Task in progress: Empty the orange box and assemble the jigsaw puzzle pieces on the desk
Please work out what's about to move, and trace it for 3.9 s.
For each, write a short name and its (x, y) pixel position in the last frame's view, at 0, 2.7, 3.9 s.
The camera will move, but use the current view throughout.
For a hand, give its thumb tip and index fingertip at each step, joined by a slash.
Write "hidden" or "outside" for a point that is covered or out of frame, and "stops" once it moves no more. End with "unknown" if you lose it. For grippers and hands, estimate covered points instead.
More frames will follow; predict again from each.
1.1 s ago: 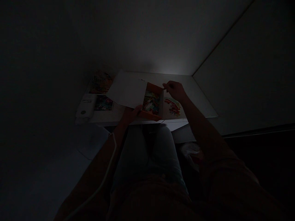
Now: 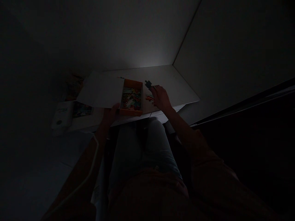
bunch of red patterned puzzle pieces: (150, 99) (149, 109) hidden
right hand: (151, 90)/(146, 90) (149, 113)/(146, 106) unknown

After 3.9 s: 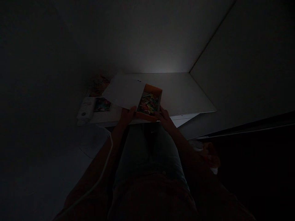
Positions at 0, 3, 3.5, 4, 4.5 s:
orange puzzle box: (149, 103) (133, 114) (99, 101) (98, 91) (101, 90)

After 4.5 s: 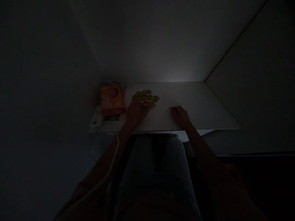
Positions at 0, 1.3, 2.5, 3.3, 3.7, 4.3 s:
orange and black puzzle piece: hidden hidden (157, 89) (173, 77) (176, 87) (180, 87)
left hand: (147, 111)/(139, 100) (152, 95)/(150, 92) (152, 90)/(149, 89) (149, 87)/(145, 87) (152, 88)/(149, 88) (151, 87)/(147, 88)
right hand: (171, 109)/(169, 111) (158, 99)/(159, 94) (160, 94)/(160, 96) (176, 80)/(173, 86) (169, 87)/(171, 90) (162, 89)/(163, 92)

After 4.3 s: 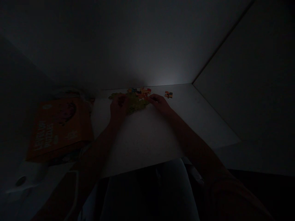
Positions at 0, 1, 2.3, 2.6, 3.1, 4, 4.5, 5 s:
orange and black puzzle piece: (168, 95) (168, 95) (163, 93) (143, 112) (141, 120) stops
orange and yellow puzzle piece: hidden hidden hidden hidden (142, 102) (177, 95) stops
yellow patterned puzzle piece: hidden hidden hidden hidden hidden (142, 103) (148, 93) (173, 94)
left hand: (130, 97)/(125, 97) (133, 101)/(129, 101) (127, 96)/(122, 96) (127, 96)/(121, 95) (136, 104)/(133, 101) (139, 108)/(137, 104) (135, 106)/(132, 100) (139, 108)/(133, 102)
right hand: (145, 99)/(147, 101) (152, 98)/(154, 96) (162, 95)/(165, 92) (148, 111)/(148, 102) (145, 103)/(149, 105) (142, 103)/(145, 107) (150, 96)/(151, 98) (173, 93)/(178, 93)

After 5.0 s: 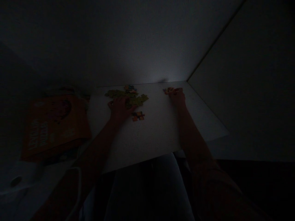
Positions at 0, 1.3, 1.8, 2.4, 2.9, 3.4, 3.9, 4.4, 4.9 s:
dark green puzzle piece: hidden hidden (141, 98) (141, 98) (141, 96) (136, 115) (136, 115) hidden hidden
blue and green puzzle piece: hidden hidden hidden (135, 97) (127, 91) (135, 95) (140, 97) (137, 113) (137, 113)
left hand: (135, 106)/(130, 99) (129, 102)/(128, 99) (134, 103)/(132, 98) (137, 102)/(133, 101) (124, 94)/(120, 95) (132, 98)/(127, 98) (129, 101)/(129, 95) (126, 95)/(124, 94) (137, 101)/(133, 97)
right hand: (169, 91)/(173, 90) (141, 105)/(142, 107) (142, 100)/(144, 100) (140, 100)/(147, 101) (144, 94)/(147, 99) (139, 101)/(141, 102) (143, 99)/(146, 101) (141, 103)/(142, 100) (140, 99)/(143, 102)

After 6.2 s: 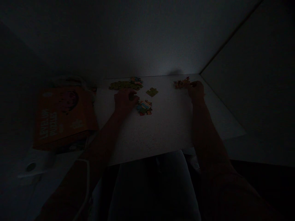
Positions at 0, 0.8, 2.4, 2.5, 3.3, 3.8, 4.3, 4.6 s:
yellow puzzle piece: (186, 83) (189, 88) stops
green-backed puzzle piece: (152, 92) (154, 91) (147, 106) (147, 106) hidden hidden hidden hidden
blue and cream puzzle piece: hidden hidden (136, 97) (136, 97) (136, 96) (151, 115) stops
light blue puzzle piece: hidden hidden (124, 84) (128, 84) (121, 85) (134, 84) (149, 85) (150, 84)
red and orange puzzle piece: hidden hidden hidden hidden (134, 98) (134, 98) (134, 98) (133, 92)
left hand: (137, 98)/(136, 94) (135, 99)/(130, 90) (126, 86)/(120, 83) (130, 87)/(124, 83) (120, 86)/(118, 85) (133, 90)/(128, 81) (142, 97)/(139, 85) (131, 88)/(127, 85)
right hand: (182, 81)/(188, 86) (151, 94)/(156, 87) (150, 99)/(148, 97) (149, 98)/(148, 96) (139, 101)/(141, 92) (148, 94)/(153, 92) (149, 86)/(152, 91) (150, 84)/(152, 93)

